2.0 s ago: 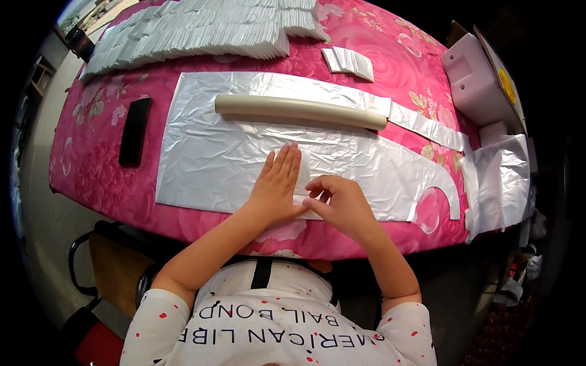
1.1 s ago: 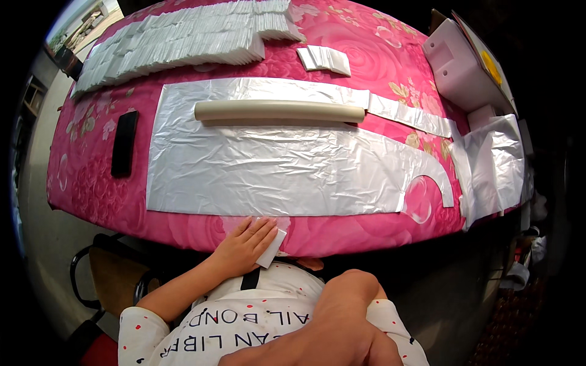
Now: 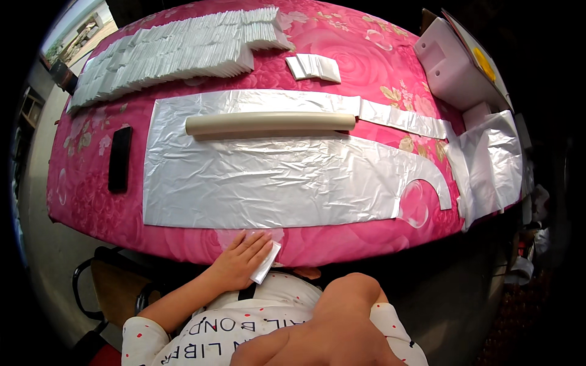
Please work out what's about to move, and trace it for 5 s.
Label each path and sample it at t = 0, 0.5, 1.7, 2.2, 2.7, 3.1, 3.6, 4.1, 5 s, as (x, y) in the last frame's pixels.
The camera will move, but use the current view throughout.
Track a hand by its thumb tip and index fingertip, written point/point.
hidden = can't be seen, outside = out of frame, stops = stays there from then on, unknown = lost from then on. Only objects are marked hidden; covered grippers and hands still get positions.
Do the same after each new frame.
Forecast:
beige plastic tube: (271, 122) (271, 122) (271, 122) (271, 122) (284, 128) (311, 182) (317, 179) (317, 171) hidden
small folded white plastic bag: (266, 263) (258, 256) (345, 59) (342, 75) stops
left hand: (255, 272)/(269, 244) (258, 268)/(271, 237) outside outside (322, 268)/(333, 227) (311, 223)/(303, 181) (321, 226)/(331, 197) (326, 222)/(328, 181) unknown
right hand: outside (348, 194)/(291, 193) (353, 65)/(360, 50) (311, 119)/(321, 94) (342, 157)/(339, 130) (324, 235)/(326, 208) (337, 98)/(333, 93) (351, 184)/(352, 161) (432, 182)/(439, 178)

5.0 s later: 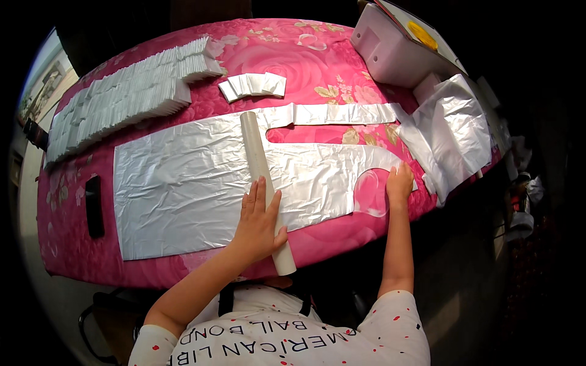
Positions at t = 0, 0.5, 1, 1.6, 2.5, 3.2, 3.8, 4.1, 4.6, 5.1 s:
beige plastic tube: hidden hidden (267, 191) (266, 194) (264, 198) (265, 198) (265, 198) (268, 199) (270, 200) (161, 210)
white plastic bag with handles: (215, 182) (218, 182) (218, 184) (212, 185) (199, 186) (197, 184) (195, 182) (179, 184) (184, 182) (142, 190)
right hand: (394, 168)/(400, 163) (397, 168)/(402, 167) (320, 181)/(323, 182) (275, 267)/(295, 250) (259, 149)/(266, 170) (362, 61)/(350, 52) (138, 225)/(134, 204) (233, 217)/(224, 191) (276, 220)/(266, 190) (163, 265)/(141, 245)

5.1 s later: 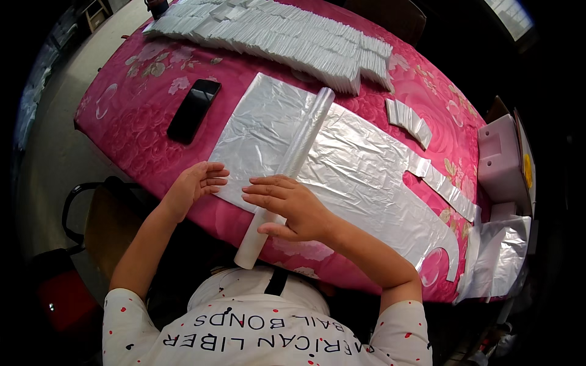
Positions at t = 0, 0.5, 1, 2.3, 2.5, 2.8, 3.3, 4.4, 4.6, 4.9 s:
beige plastic tube: (287, 172) (236, 139) (280, 177) (270, 218) (248, 253) (282, 266) (338, 209) (385, 212) (345, 230) (366, 165)
white plastic bag with handles: (286, 142) (246, 117) (296, 152) (306, 189) (348, 189) (360, 193) (345, 183) (343, 196) (338, 202) (336, 205)
left hand: (204, 160)/(223, 167) (218, 221)/(197, 184) (221, 263)/(259, 242) (216, 268)/(237, 268) (209, 285)/(224, 281) (218, 274)/(231, 260) (312, 256)/(335, 230) (311, 272)/(329, 238) (304, 277)/(327, 255) (304, 274)/(327, 258)
right hand: (261, 228)/(247, 193) (217, 148)/(226, 115) (295, 131)/(298, 121) (348, 154)/(346, 159) (402, 154)/(400, 158) (414, 158)/(411, 160) (385, 147)/(384, 149) (385, 228)/(394, 208) (351, 241)/(352, 220) (366, 176)/(368, 154)

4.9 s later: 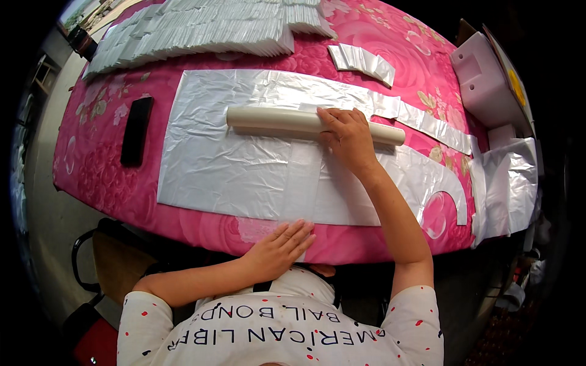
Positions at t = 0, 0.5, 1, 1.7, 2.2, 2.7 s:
white plastic bag with handles: (303, 177) (302, 183) (305, 198) (306, 171) (309, 161) (300, 190)
left hand: (293, 258)/(310, 236) (277, 257)/(296, 248) (290, 238)/(301, 195) (303, 213)/(303, 175) (291, 189)/(303, 169) (282, 215)/(297, 196)
right hand: (326, 136)/(319, 111) (319, 220)/(296, 206) (320, 211)/(311, 199) (314, 185)/(324, 167) (327, 177)/(311, 160) (316, 202)/(305, 193)

